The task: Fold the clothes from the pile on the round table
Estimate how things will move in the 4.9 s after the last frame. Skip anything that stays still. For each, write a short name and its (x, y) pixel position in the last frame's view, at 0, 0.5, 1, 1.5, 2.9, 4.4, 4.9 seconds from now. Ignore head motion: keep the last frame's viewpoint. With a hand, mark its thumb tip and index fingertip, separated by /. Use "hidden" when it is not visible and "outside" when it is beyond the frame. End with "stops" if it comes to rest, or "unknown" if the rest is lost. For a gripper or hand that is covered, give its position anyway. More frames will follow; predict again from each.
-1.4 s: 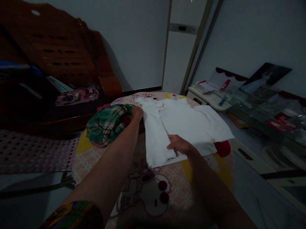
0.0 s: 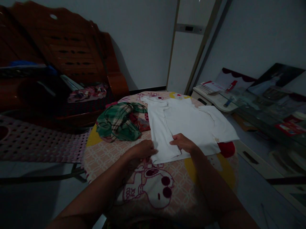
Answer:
white T-shirt: (180, 127) (180, 127) (180, 127) (180, 127) (180, 129) (172, 127) (170, 128)
left hand: (158, 152)/(150, 157) (154, 158)/(145, 162) (155, 143)/(155, 134) (154, 135)/(154, 122) (172, 148)/(175, 137) (177, 150)/(185, 147) (177, 151)/(185, 147)
right hand: (170, 145)/(173, 145) (168, 151)/(176, 152) (168, 151)/(172, 150) (171, 139)/(174, 140) (208, 131)/(207, 131) unknown

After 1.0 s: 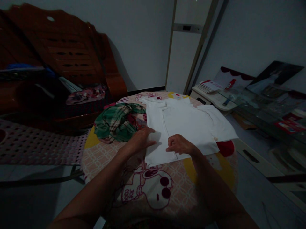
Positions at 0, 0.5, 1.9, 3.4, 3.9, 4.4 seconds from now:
white T-shirt: (179, 127) (179, 127) (179, 128) (171, 127) stops
left hand: (154, 143)/(153, 135) (153, 135)/(153, 122) (171, 148)/(173, 137) (176, 150)/(184, 146) stops
right hand: (167, 151)/(171, 150) (169, 140)/(172, 140) (207, 130)/(206, 130) unknown

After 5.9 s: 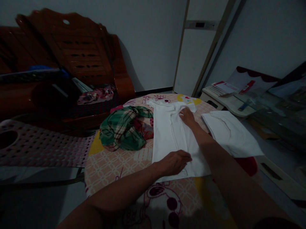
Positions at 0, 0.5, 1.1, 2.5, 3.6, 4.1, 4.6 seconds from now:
left hand: (187, 164)/(193, 162) (186, 165)/(193, 162) (178, 157)/(182, 157) (156, 139)/(152, 145) (180, 129)/(181, 121) unknown
right hand: (181, 114)/(180, 114) (193, 118)/(190, 118) (190, 153)/(190, 154) (160, 175)/(158, 178) (188, 159)/(184, 151) (191, 160)/(186, 153) (187, 160)/(185, 156)

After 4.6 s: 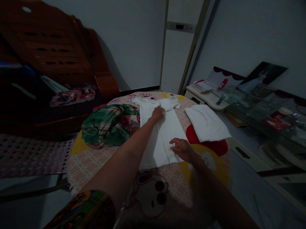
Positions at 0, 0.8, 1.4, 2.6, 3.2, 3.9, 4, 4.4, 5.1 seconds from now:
white T-shirt: (163, 128) (162, 130) (162, 129) (158, 118) (160, 133) (163, 143) (162, 143) (160, 143) (160, 144)
right hand: (172, 149)/(170, 147) (183, 163)/(174, 156) (187, 153)/(181, 153) (174, 134)/(170, 133) (179, 156)/(176, 159) (166, 134)/(166, 136) (167, 121)/(165, 119) (162, 117)/(163, 114) (152, 123)/(150, 124)

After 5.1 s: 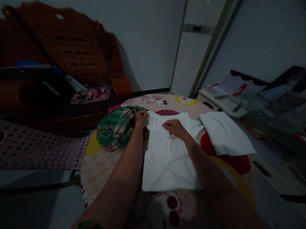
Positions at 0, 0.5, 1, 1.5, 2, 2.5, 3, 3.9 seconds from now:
left hand: (148, 115)/(147, 114) (150, 116)/(154, 113) (150, 117)/(153, 112) (148, 116)/(148, 113) (148, 116)/(147, 113) (146, 116)/(148, 113) (147, 115)/(148, 113) (148, 114)/(152, 112)
right hand: (165, 128)/(163, 128) (185, 114)/(185, 112) unknown

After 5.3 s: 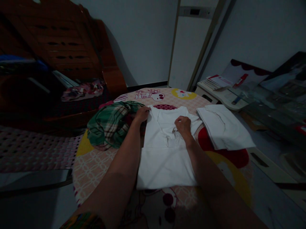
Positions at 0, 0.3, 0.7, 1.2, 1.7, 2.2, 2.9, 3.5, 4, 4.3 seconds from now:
left hand: (147, 113)/(152, 111) (146, 111)/(150, 107) (147, 113)/(146, 105) (154, 117)/(156, 111) (169, 122)/(174, 120) (172, 131)/(177, 121) (167, 118)/(169, 112) (171, 123)/(174, 119) (171, 110)/(174, 115) (168, 111)/(170, 116)
right hand: (177, 122)/(174, 123) (177, 121)/(173, 118) (179, 120)/(177, 117) (180, 121)/(177, 118) (173, 137)/(170, 137) (170, 142)/(169, 144) (196, 124)/(198, 126) (195, 126)/(196, 128) (185, 111)/(183, 113) (172, 120)/(170, 122)

